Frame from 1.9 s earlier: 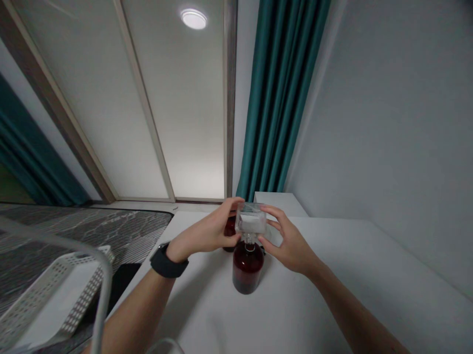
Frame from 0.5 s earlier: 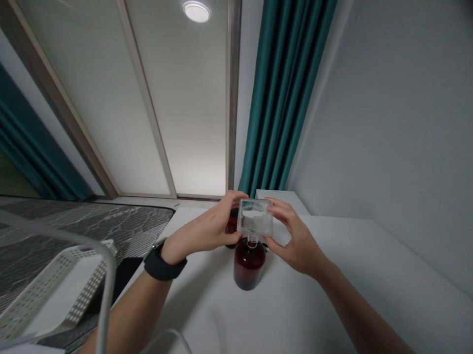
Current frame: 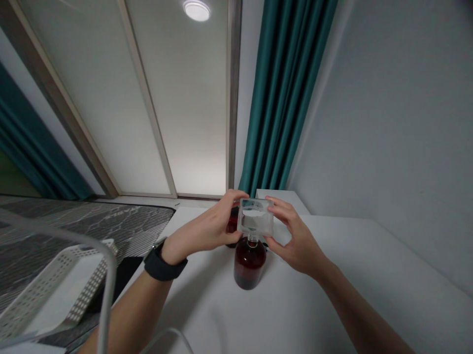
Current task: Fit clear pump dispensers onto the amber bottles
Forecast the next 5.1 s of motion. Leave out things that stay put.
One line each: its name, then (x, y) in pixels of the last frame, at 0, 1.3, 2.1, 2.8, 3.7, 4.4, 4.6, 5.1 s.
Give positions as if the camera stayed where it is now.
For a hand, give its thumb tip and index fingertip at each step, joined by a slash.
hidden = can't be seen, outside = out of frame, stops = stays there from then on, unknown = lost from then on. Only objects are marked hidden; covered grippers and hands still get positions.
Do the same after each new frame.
right hand: (269, 234)/(266, 210) (268, 233)/(267, 212) (270, 233)/(268, 214) (270, 233)/(268, 215) (269, 232)/(268, 216) (268, 232)/(268, 219) stops

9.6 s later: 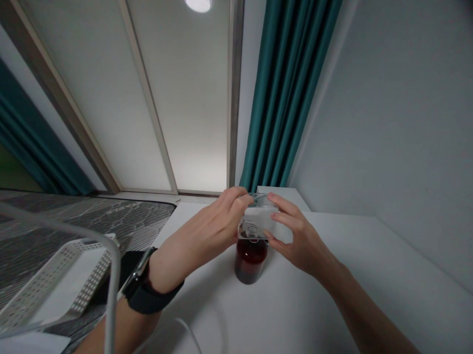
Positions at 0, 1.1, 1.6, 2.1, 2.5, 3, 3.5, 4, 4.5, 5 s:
clear square bottle: (258, 216) (247, 215) (206, 243) (214, 259) (220, 262) (223, 267) (212, 265) (205, 261) (207, 262) (211, 274)
amber bottle: (251, 259) (251, 259) (248, 263) (249, 255) (250, 256) (249, 256) (247, 262) (235, 265) (240, 262) (240, 262)
clear pump dispenser: hidden hidden hidden (298, 274) (298, 274) (298, 274) (298, 274) (298, 274) (298, 274) (288, 258)
left hand: (241, 222)/(256, 206) (240, 234)/(244, 197) (199, 248)/(205, 224) (208, 262)/(210, 250) (215, 262)/(212, 253) (217, 261)/(218, 252) (201, 276)/(211, 248) (201, 270)/(207, 240) (196, 277)/(204, 248) (196, 297)/(206, 264)
right hand: (270, 228)/(267, 219) (279, 239)/(278, 217) (254, 268)/(257, 248) (253, 258)/(256, 241) (256, 259)/(258, 240) (261, 261)/(258, 240) (261, 264)/(255, 244) (249, 263)/(243, 245) (274, 250)/(270, 239) (285, 261)/(281, 244)

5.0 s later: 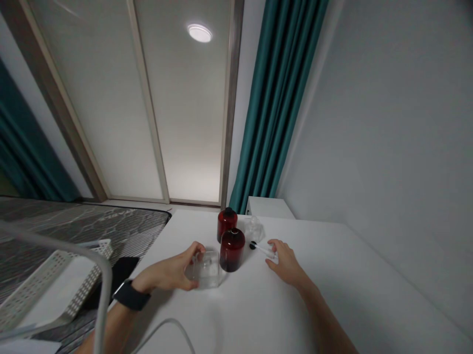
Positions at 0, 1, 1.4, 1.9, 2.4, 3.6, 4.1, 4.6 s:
clear square bottle: (205, 268) (222, 283) (224, 285) (236, 291) stops
clear pump dispenser: (269, 253) (253, 263) (252, 269) (244, 270) (236, 276) stops
left hand: (192, 287)/(201, 260) (207, 305)/(217, 271) (208, 305)/(222, 270) (221, 312)/(233, 273) (226, 300)/(232, 269) (229, 299)/(238, 276) stops
right hand: (269, 260)/(266, 245) (256, 261)/(254, 258) (258, 269)/(255, 266) (250, 275)/(246, 255) (243, 279)/(239, 253) (244, 284)/(240, 248) (244, 278)/(241, 246) (243, 273)/(242, 244)

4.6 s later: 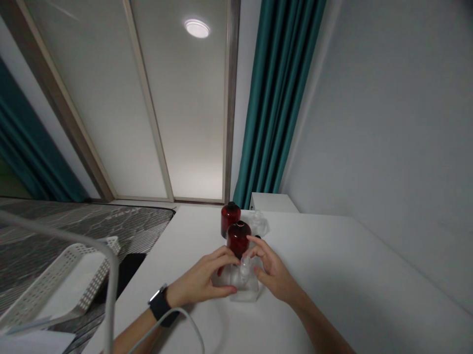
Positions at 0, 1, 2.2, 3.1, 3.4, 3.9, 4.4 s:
left hand: (235, 291)/(243, 268) (235, 292)/(236, 267) (236, 293)/(228, 280) (233, 298)/(233, 266) (233, 296)/(233, 267) (236, 302)/(233, 268) (237, 297)/(233, 266)
right hand: (250, 265)/(248, 237) (247, 275)/(244, 241) (246, 280)/(241, 244) (246, 278)/(241, 243) (244, 280)/(239, 246) (249, 280)/(240, 249) (247, 275)/(243, 248)

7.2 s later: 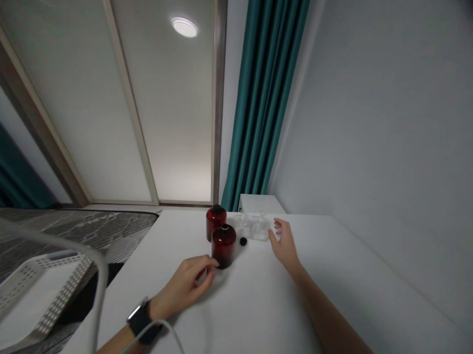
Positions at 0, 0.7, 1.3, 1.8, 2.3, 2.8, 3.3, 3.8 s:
amber bottle: (223, 246) (223, 246) (222, 246) (222, 258) (225, 264) (229, 260) stops
small black bottle cap: (243, 241) (242, 241) (244, 246) (247, 241) (239, 228) (233, 242) stops
left hand: (212, 270)/(219, 269) (207, 256)/(207, 238) (224, 251)/(218, 226) (226, 266)/(220, 235) (223, 273)/(223, 239) (228, 273)/(225, 240) (227, 272)/(227, 238) (233, 276)/(228, 237)
right hand: (268, 231)/(270, 220) (245, 252)/(238, 244) (247, 249)/(239, 241) (246, 243)/(242, 239) (242, 226)/(241, 226) (237, 244)/(234, 241) stops

